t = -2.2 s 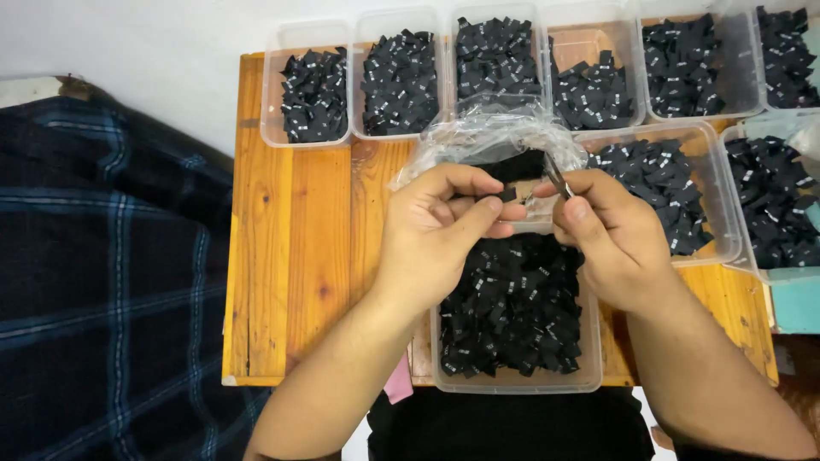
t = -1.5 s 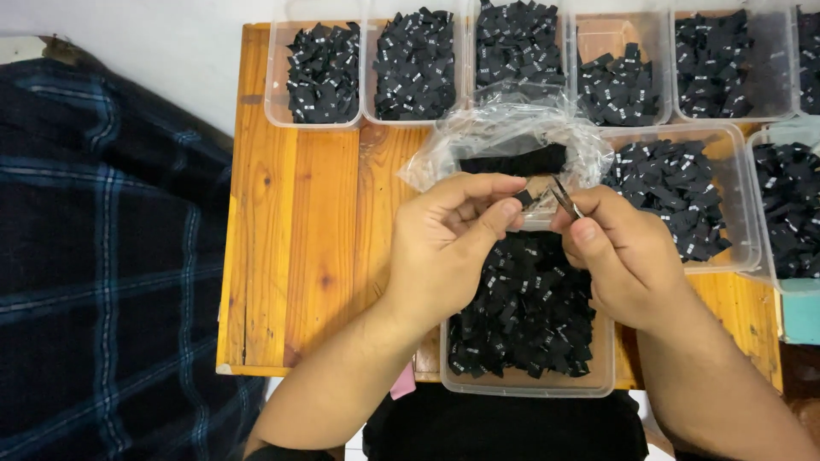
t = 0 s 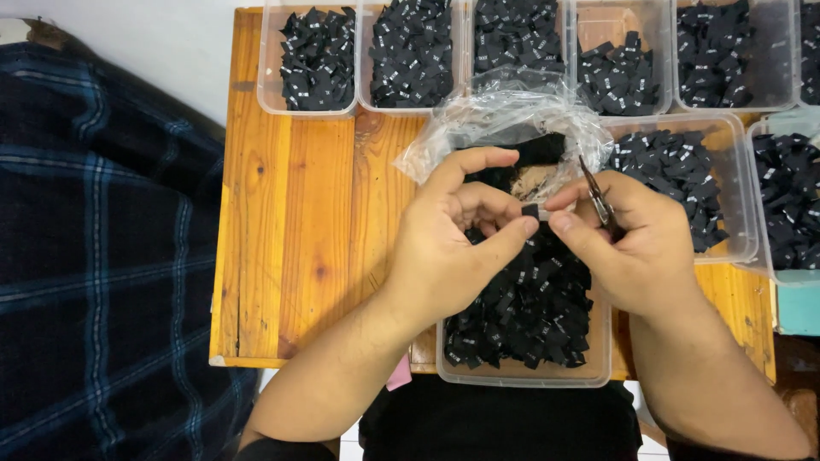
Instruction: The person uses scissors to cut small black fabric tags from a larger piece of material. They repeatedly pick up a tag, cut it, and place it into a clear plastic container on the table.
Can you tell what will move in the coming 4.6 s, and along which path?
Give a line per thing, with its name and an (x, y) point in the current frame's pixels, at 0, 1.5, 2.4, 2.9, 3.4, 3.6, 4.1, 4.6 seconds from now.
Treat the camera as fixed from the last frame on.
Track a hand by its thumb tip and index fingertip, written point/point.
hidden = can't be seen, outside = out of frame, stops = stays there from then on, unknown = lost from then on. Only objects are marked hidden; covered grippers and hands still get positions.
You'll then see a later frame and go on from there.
black thread snips: (601, 205) (596, 197) (595, 189) (589, 197) (563, 223) stops
small black fabric tag: (530, 213) (539, 223) (547, 218) (530, 200) (518, 202) stops
left hand: (533, 221)/(516, 161) (537, 229)/(534, 238) (542, 223)/(542, 221) (523, 206)/(527, 191) (512, 203)/(516, 202) (509, 204)/(516, 204) stops
right hand: (559, 215)/(559, 209) (548, 220)/(556, 216) (566, 211)/(564, 231) (603, 203)/(551, 207) (571, 229)/(547, 213) (565, 235)/(541, 213) (558, 250)/(539, 221) (559, 243)/(543, 216)

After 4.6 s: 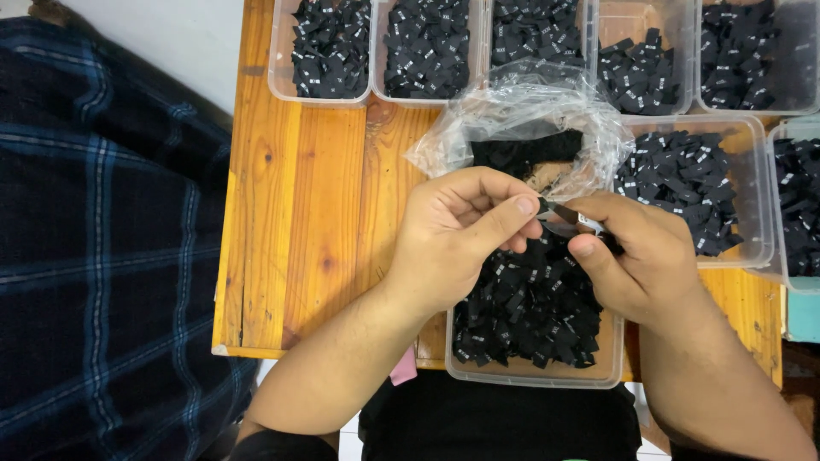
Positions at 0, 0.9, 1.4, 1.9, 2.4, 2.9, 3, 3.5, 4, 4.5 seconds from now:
right hand: (579, 243)/(561, 214) (575, 244)/(569, 214) (574, 248)/(569, 221) (576, 250)/(568, 229) (577, 245)/(574, 230) (578, 229)/(574, 202) (575, 231)/(574, 204) (571, 231)/(565, 208) (565, 229)/(556, 212) (564, 224)/(558, 205)

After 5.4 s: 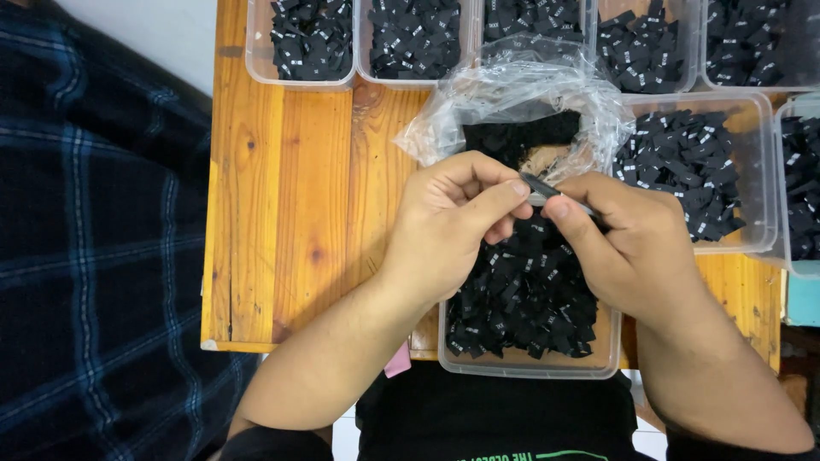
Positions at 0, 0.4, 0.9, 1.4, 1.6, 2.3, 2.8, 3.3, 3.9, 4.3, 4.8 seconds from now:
black thread snips: (562, 205) (573, 186) (562, 208) (562, 210) (563, 211) (562, 213) (560, 213) (559, 212) (569, 187) (559, 203) (556, 205)
left hand: (524, 185)/(523, 195) (523, 182)/(526, 185) (528, 191)/(535, 188) (532, 197)/(535, 191) (531, 200)/(535, 193) (530, 203)/(534, 196) (527, 200)/(531, 196) (530, 201)/(538, 200) (521, 186)/(528, 181) (519, 185)/(525, 183) (523, 191)/(527, 187)
right hand: (556, 203)/(548, 208) (579, 191)/(562, 202) (562, 217)/(543, 211) (564, 217)/(539, 208) (564, 219)/(541, 209) (562, 219)/(550, 221) (560, 220)/(553, 222) (558, 219)/(552, 224) (580, 190)/(573, 222) (565, 209)/(554, 215) (559, 212)/(546, 211)

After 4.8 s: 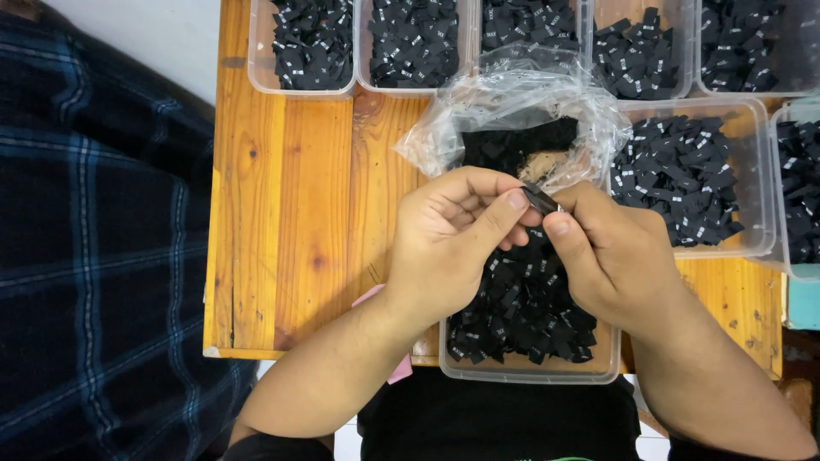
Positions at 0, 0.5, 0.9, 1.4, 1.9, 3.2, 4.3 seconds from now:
black thread snips: (555, 211) (556, 212) (557, 212) (556, 212) (583, 186) (602, 201) (713, 58)
small black fabric tag: (523, 191) (524, 193) (525, 193) (524, 193) (511, 178) (541, 212) hidden
left hand: (521, 198)/(525, 194) (520, 199)/(524, 195) (522, 201)/(528, 197) (522, 201)/(526, 200) (500, 190)/(522, 168) (541, 220)/(560, 199) (509, 177)/(516, 149)
right hand: (557, 218)/(545, 217) (558, 217)/(548, 223) (559, 219)/(547, 220) (556, 216)/(549, 223) (579, 191)/(590, 161) (557, 208)/(559, 192) (692, 65)/(698, 84)

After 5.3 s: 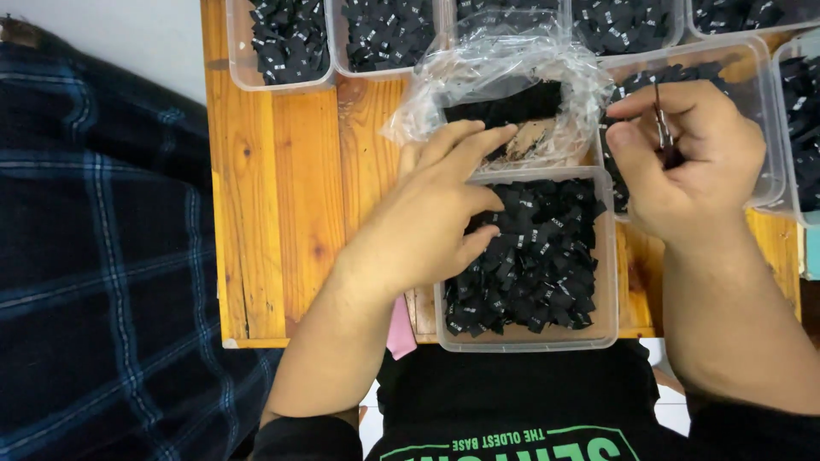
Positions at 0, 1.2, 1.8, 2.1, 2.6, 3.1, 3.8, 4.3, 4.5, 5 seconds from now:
black thread snips: (665, 133) (592, 170) (591, 176) (589, 177) (587, 174) (589, 171) (541, 181) (537, 188) stops
small black fabric tag: hidden (512, 163) (491, 164) (499, 172) (521, 179) (527, 183) (482, 161) (485, 167) (489, 169) (491, 173)
left hand: (494, 233)/(491, 226) (506, 172)/(504, 165) (500, 174)/(499, 134) (494, 172)/(496, 165) (514, 184)/(507, 174) (520, 190)/(523, 174) (474, 158)/(483, 151) (477, 169)/(461, 125) (481, 172)/(463, 125) (485, 175)/(469, 129)
right hand: (619, 122)/(623, 111) (549, 175)/(543, 162) (546, 181)/(542, 175) (542, 182)/(541, 174) (539, 182)/(544, 177) (544, 177)/(546, 179) (544, 193)/(526, 190) (539, 199)/(525, 198) (536, 200)/(521, 194) (536, 202)/(517, 190)

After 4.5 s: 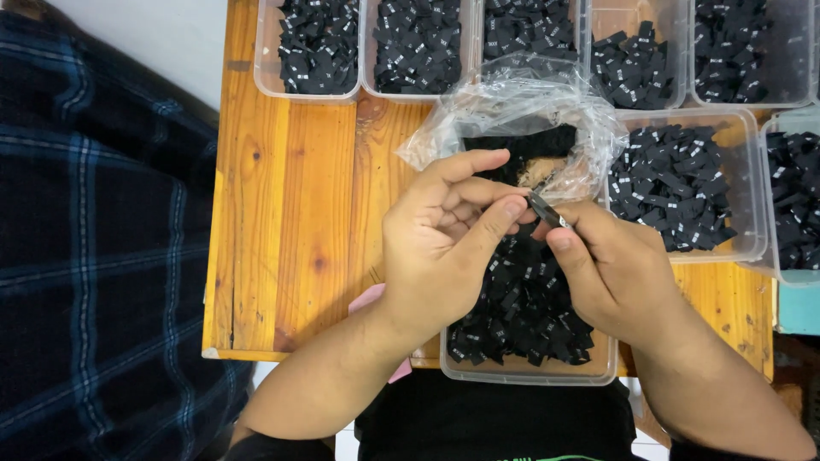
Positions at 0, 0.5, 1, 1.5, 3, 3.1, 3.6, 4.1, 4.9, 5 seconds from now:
black thread snips: (557, 223) (556, 225) (556, 226) (588, 204) (602, 224) (595, 227) (621, 210) (612, 209) (622, 208) (622, 209)
small black fabric tag: (525, 201) (527, 205) (528, 207) (523, 201) (543, 218) (543, 218) (547, 221) (554, 226) stops
left hand: (518, 203)/(504, 156) (522, 206)/(509, 161) (522, 209)/(508, 164) (525, 210)/(520, 171) (545, 228)/(539, 217) (545, 228)/(539, 220) (547, 230)/(540, 156) (554, 240)/(553, 182) (556, 234)/(557, 216) (555, 235)/(558, 217)
right hand: (558, 234)/(539, 226) (558, 236)/(535, 223) (557, 236)/(533, 222) (593, 209)/(557, 205) (558, 232)/(559, 235) (553, 235)/(556, 238) (571, 220)/(567, 214) (567, 219)/(568, 230) (575, 223)/(573, 215) (571, 224)/(572, 218)

